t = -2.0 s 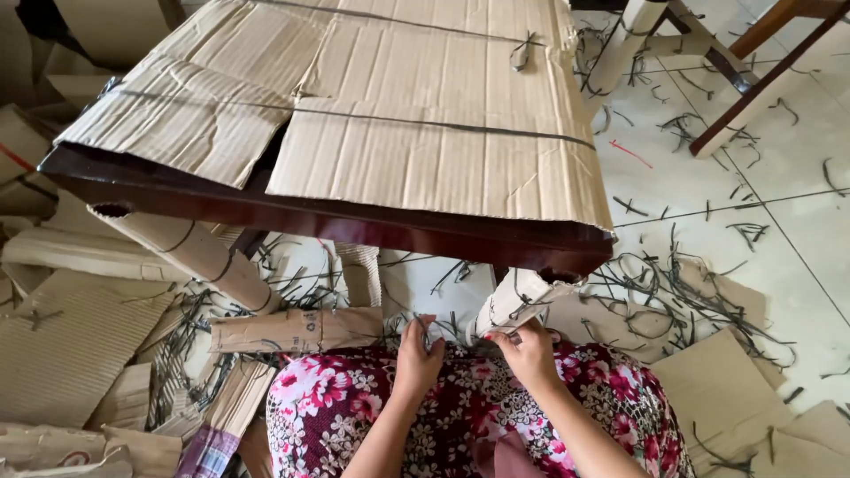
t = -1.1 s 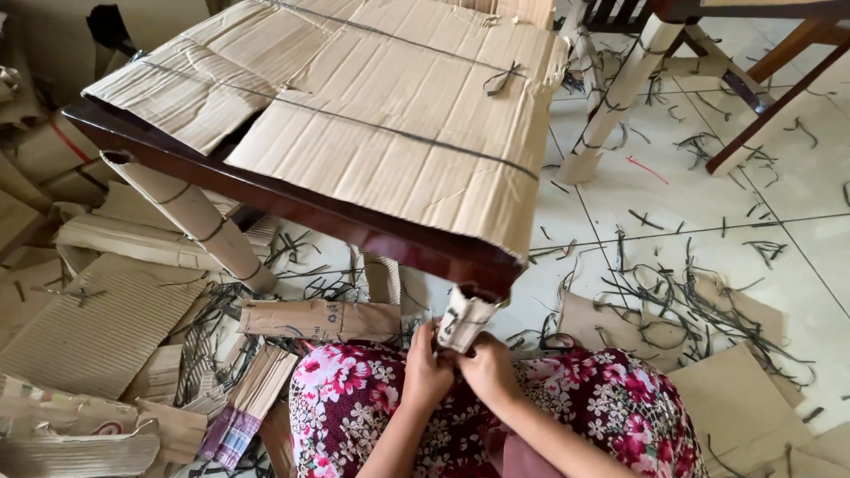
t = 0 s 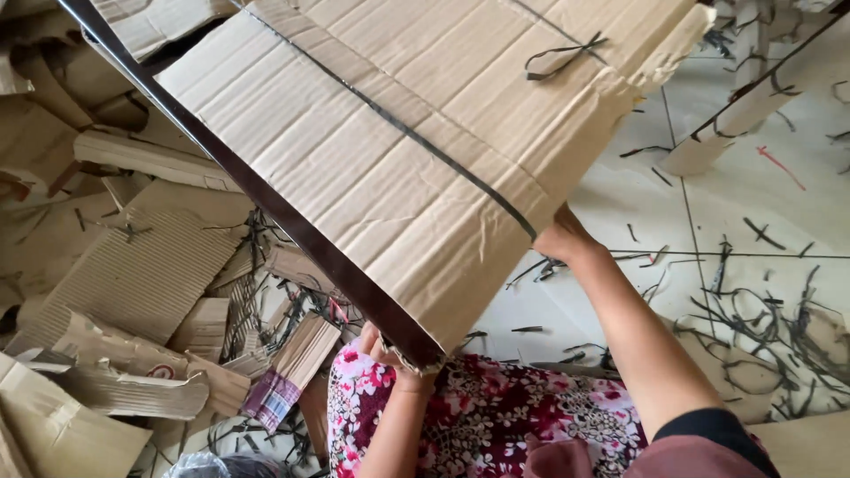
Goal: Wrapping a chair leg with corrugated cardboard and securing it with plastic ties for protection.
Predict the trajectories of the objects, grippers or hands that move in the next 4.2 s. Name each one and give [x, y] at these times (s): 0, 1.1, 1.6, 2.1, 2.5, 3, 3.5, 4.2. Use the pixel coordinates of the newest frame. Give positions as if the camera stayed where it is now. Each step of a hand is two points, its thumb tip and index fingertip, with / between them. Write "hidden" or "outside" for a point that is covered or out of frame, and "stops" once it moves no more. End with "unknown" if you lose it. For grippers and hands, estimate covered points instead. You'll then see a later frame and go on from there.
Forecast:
dark wooden chair wrapped in cardboard: [418, 133] [588, 152] [598, 165] [547, 196] [534, 189] [569, 204] stops
corrugated cardboard piece: [427, 247] [427, 247] [427, 247] [427, 247] [430, 252] [457, 349] [493, 319] [501, 273]
left hand: [442, 324]/[380, 324] [411, 322]/[372, 282] [389, 289]/[360, 245] [378, 267]/[355, 242] [380, 266]/[358, 245] [493, 350]/[490, 324] [452, 304]/[448, 294] [472, 271]/[454, 245]
right hand: [513, 226]/[518, 230] [557, 275]/[541, 255] [553, 300]/[545, 268] [448, 331]/[448, 317] [436, 313]/[446, 303] [476, 393]/[475, 355] [520, 346]/[557, 295] [486, 283]/[480, 244]

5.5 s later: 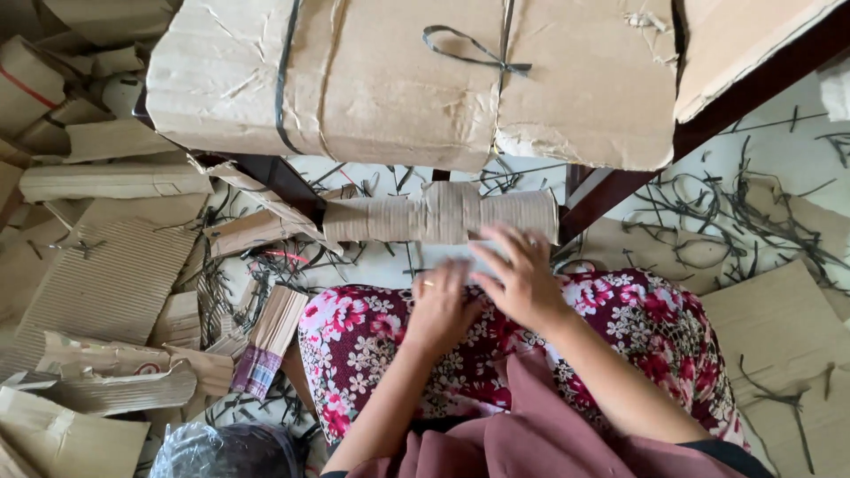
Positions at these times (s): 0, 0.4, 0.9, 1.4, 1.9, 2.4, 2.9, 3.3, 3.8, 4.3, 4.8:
left hand: [480, 300]/[469, 260] [488, 357]/[469, 352] [487, 356]/[472, 349] [482, 353]/[471, 346] [483, 351]/[460, 351] [474, 358]/[460, 340] [482, 346]/[470, 325] [478, 305]/[479, 296] [276, 317]/[286, 308] [279, 345]/[278, 346] [284, 344]/[284, 346]
right hand: [469, 268]/[461, 241] [507, 313]/[510, 309] [520, 294]/[535, 266] [496, 319]/[500, 307] [590, 275]/[608, 269] [593, 261]/[616, 296] [584, 283]/[593, 280] [558, 326]/[537, 313] [444, 335]/[435, 314] [359, 254]/[371, 272] [429, 306]/[430, 308]

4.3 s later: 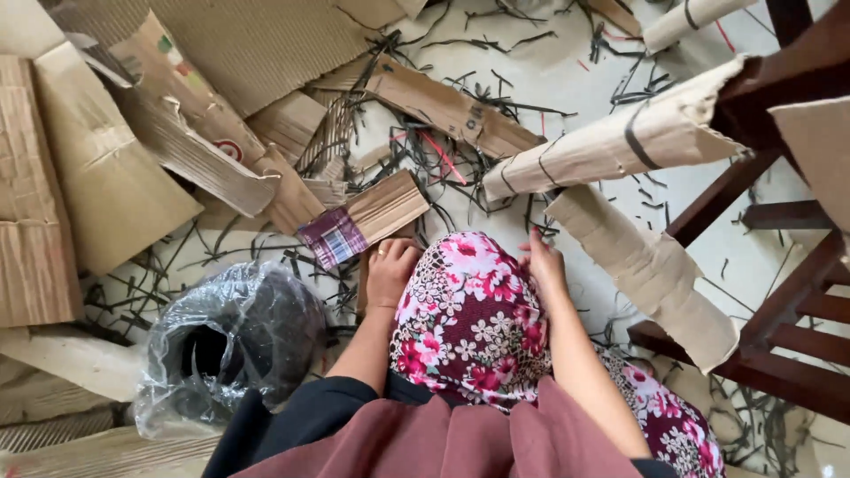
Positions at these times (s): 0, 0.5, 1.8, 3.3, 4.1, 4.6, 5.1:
corrugated cardboard piece: [643, 272] [643, 272] [643, 272] [634, 282] [647, 292] [650, 285] [652, 286]
black plastic tie: hidden hidden [737, 342] [634, 325] [664, 364] [642, 325] [649, 329]
left hand: [422, 257]/[420, 257] [433, 264]/[432, 266] [717, 344]/[714, 336] [640, 338]/[616, 297] [636, 374]/[635, 365] [599, 311]/[608, 315] [592, 310]/[600, 312]
right hand: [535, 231]/[520, 250] [570, 338]/[563, 336] [793, 322]/[773, 326] [654, 321]/[663, 334] [704, 340]/[713, 320] [731, 356]/[719, 344] [708, 352]/[719, 346]

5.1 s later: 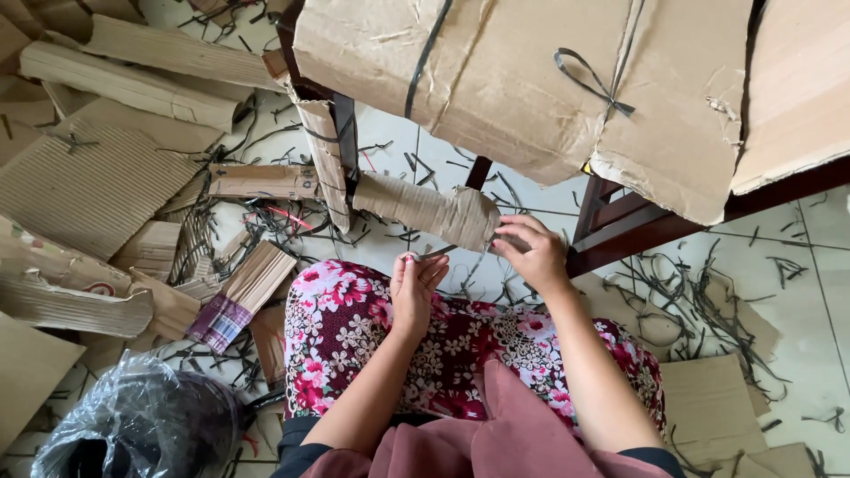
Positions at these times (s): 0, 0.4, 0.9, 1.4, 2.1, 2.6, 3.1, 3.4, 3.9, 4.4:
black plastic tie: [449, 248] [447, 250] [443, 248] [460, 251] [495, 210] [494, 225] [504, 221] [502, 215] [495, 218] [495, 223]
left hand: [406, 258]/[415, 257] [409, 258]/[418, 256] [415, 255]/[426, 256] [436, 249]/[448, 256] [491, 193]/[496, 200] [476, 236]/[484, 190] [495, 233]/[504, 220] [494, 225]/[493, 220] stops
right hand: [495, 239]/[496, 230] [494, 226]/[500, 230] [469, 213]/[470, 215] [482, 221]/[483, 226] [495, 225]/[495, 212] [491, 225]/[491, 225] [506, 214]/[506, 215] [512, 210]/[517, 193] [501, 219]/[499, 221] [500, 214]/[500, 220]

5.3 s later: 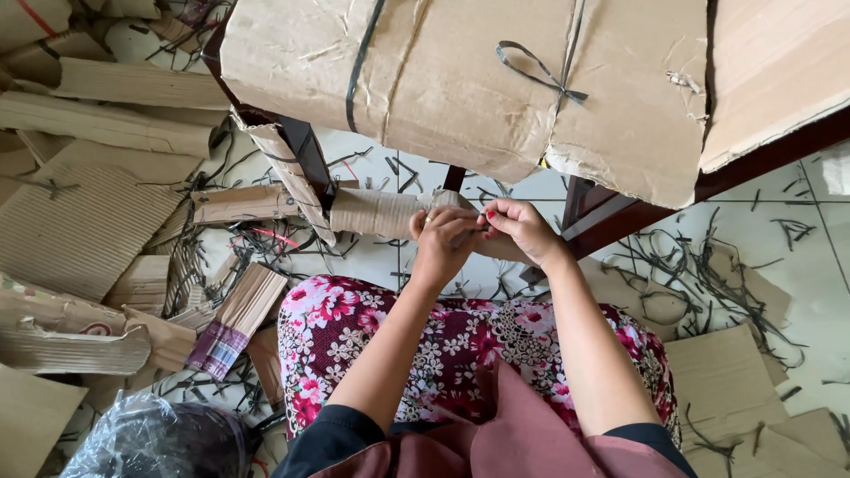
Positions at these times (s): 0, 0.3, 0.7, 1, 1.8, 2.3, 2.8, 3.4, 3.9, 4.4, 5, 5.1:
left hand: [481, 234]/[481, 225] [469, 237]/[464, 238] [454, 278]/[449, 284] [464, 288]/[457, 291] [477, 222]/[472, 205] [475, 218]/[475, 214] [477, 210]/[479, 220] [472, 232]/[474, 179] [473, 229]/[473, 172] [480, 220]/[478, 211] stops
right hand: [486, 214]/[477, 219] [477, 222]/[475, 213] [479, 201]/[475, 192] [479, 201]/[467, 197] [483, 195]/[479, 186] [499, 209]/[485, 213] [485, 217]/[484, 196] [492, 214]/[486, 211] [491, 212]/[486, 211] [492, 217]/[483, 222] [487, 208]/[483, 211] [485, 214]/[480, 212]

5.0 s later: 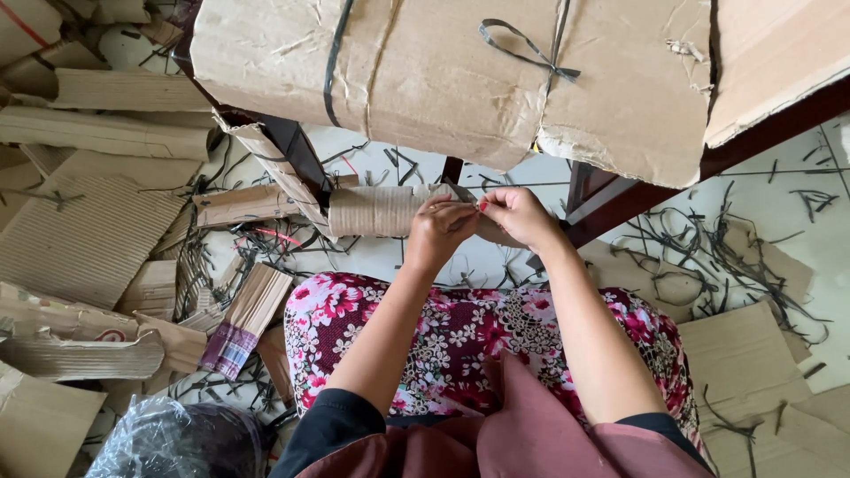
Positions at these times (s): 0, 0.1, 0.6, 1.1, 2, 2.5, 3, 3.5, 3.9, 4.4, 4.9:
left hand: [479, 217]/[471, 212] [478, 216]/[470, 210] [467, 223]/[458, 220] [477, 217]/[468, 214] [464, 206]/[467, 203] [471, 212]/[472, 212] [466, 221]/[462, 185] [462, 220]/[462, 176] [466, 217]/[455, 185] [477, 219]/[475, 211] [462, 225]/[463, 226]
right hand: [480, 205]/[476, 208] [478, 211]/[474, 209] [482, 208]/[480, 200] [490, 213]/[480, 204] [483, 205]/[482, 207] [477, 196]/[479, 192] [480, 203]/[481, 204] [481, 209]/[482, 203] [483, 205]/[476, 207] [484, 205]/[478, 212] [491, 193]/[490, 192]

